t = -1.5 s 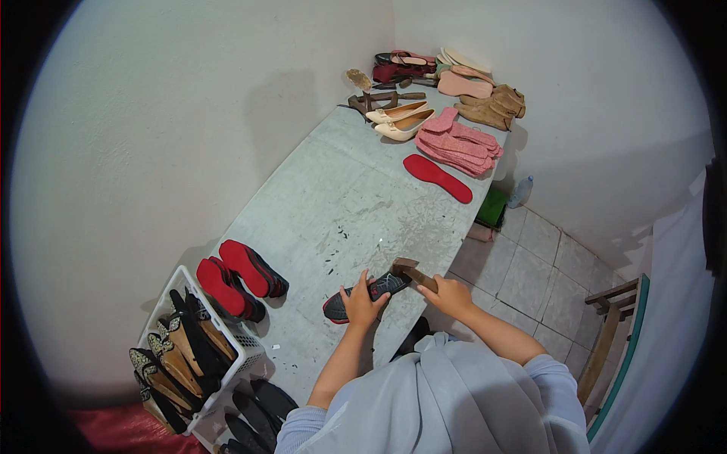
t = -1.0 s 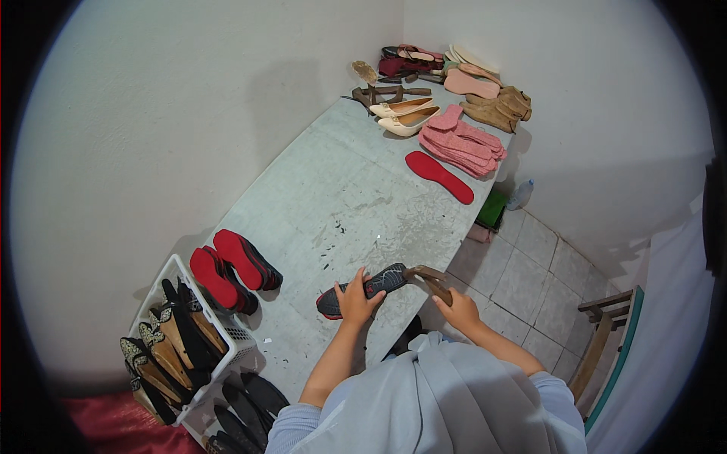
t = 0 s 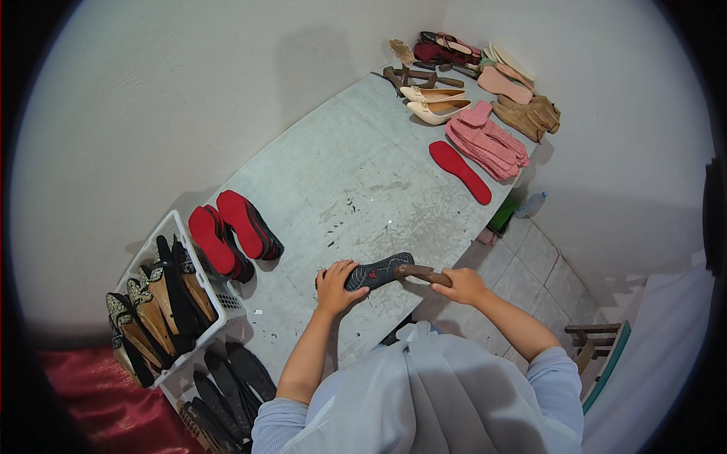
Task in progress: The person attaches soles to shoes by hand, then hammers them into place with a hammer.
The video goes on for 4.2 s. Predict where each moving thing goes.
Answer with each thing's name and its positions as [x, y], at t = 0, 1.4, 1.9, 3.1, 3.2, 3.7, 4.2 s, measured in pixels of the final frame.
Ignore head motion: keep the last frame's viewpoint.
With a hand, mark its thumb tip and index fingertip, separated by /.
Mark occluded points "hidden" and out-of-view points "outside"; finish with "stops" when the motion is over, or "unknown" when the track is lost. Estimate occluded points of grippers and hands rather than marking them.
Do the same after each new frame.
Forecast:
wooden-handled hammer: [429, 275] [412, 273] [412, 273] [428, 261] [430, 262] [409, 273] [388, 280]
left hand: [367, 293]/[356, 266] [369, 294]/[359, 264] [369, 296]/[370, 275] [369, 292]/[365, 267] [364, 294]/[357, 265] [351, 301]/[336, 269] [350, 301]/[335, 264]
right hand: [432, 290]/[446, 285] [413, 287]/[428, 285] [410, 287]/[425, 286] [430, 275]/[444, 273] [434, 276]/[447, 271] [422, 285]/[423, 274] [400, 291]/[402, 280]

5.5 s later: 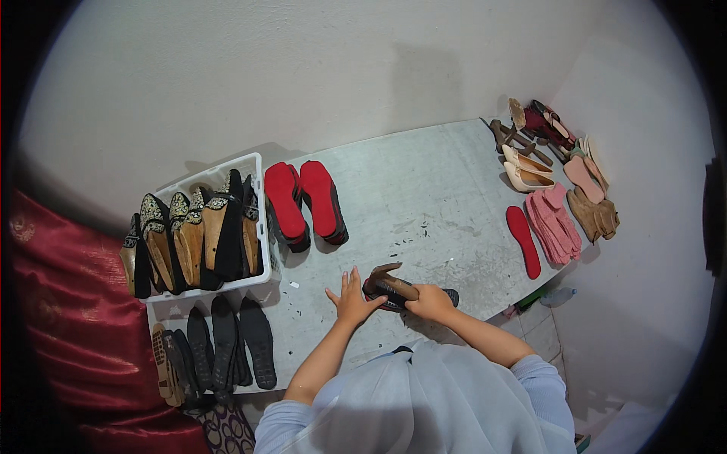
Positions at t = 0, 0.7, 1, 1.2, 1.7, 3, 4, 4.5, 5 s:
wooden-handled hammer: [399, 286] [425, 295] [431, 296] [462, 303] [410, 295] [454, 301] [483, 307] [491, 286] [491, 292]
left hand: [388, 302]/[352, 269] [385, 302]/[350, 270] [384, 300]/[384, 276] [383, 302]/[378, 277] [386, 306]/[377, 277] [404, 313]/[391, 280] [396, 306]/[386, 277] [398, 300]/[387, 277] [411, 279]/[401, 258]
right hand: [408, 304]/[410, 296] [431, 311]/[435, 304] [436, 312]/[439, 305] [467, 319]/[468, 313] [421, 311]/[424, 303] [461, 314]/[464, 308] [488, 323]/[490, 317] [492, 301]/[500, 292] [417, 286]/[421, 263]

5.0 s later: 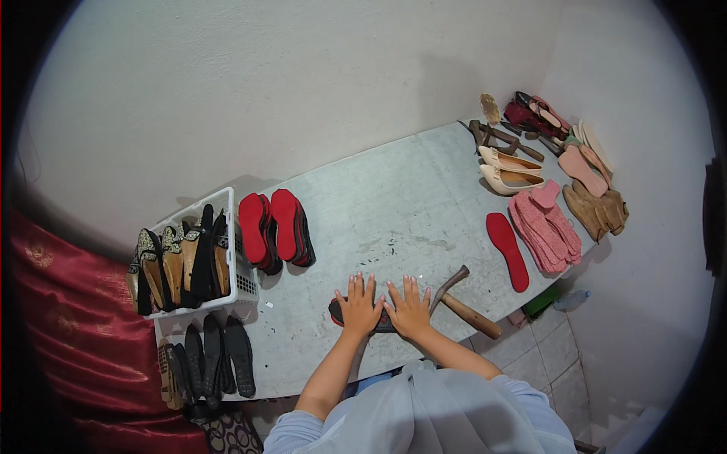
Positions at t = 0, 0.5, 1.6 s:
black shoe sole with red lining: [379, 317] [379, 318] [358, 302]
left hand: [381, 298]/[370, 278] [381, 305]/[373, 280] [343, 288]/[337, 283]
right hand: [386, 306]/[390, 283] [386, 310]/[387, 289] [374, 298]/[384, 297]

